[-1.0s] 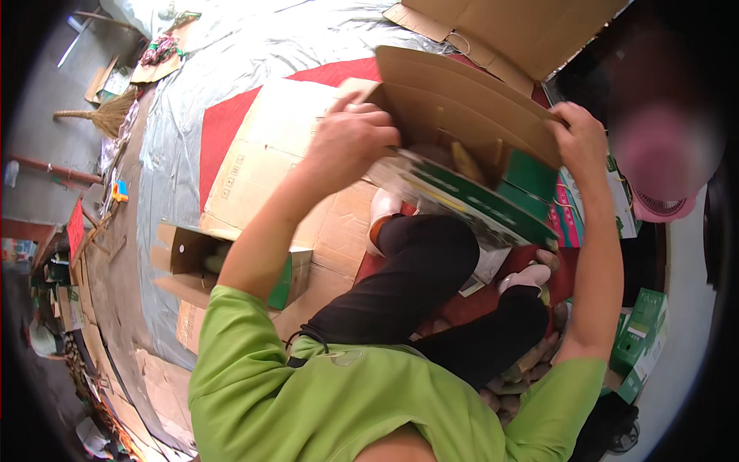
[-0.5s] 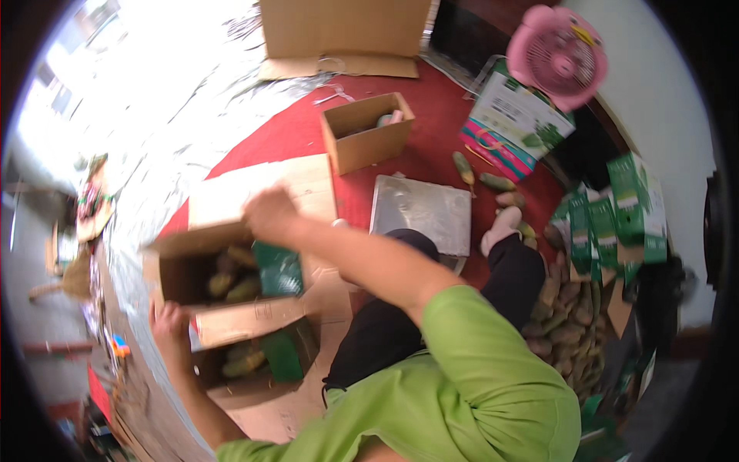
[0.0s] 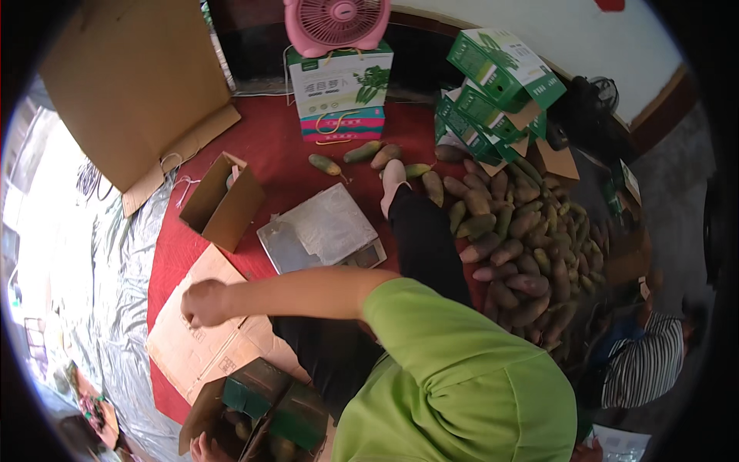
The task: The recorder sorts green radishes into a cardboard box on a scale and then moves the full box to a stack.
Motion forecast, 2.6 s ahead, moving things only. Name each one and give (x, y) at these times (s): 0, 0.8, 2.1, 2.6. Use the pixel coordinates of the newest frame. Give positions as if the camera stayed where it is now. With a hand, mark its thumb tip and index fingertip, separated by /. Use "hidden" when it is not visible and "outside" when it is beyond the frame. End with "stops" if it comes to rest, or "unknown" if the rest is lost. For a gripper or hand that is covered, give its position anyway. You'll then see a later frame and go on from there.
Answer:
empty green and white carton: (506, 69) (506, 69) (503, 66) (487, 75)
left hand: (211, 440)/(203, 433) (334, 259)/(335, 245) (317, 270)/(317, 259) (314, 272)/(313, 261)
right hand: (197, 327)/(199, 323) (448, 132)/(462, 118) (485, 79)/(489, 81) (506, 102)/(503, 97)

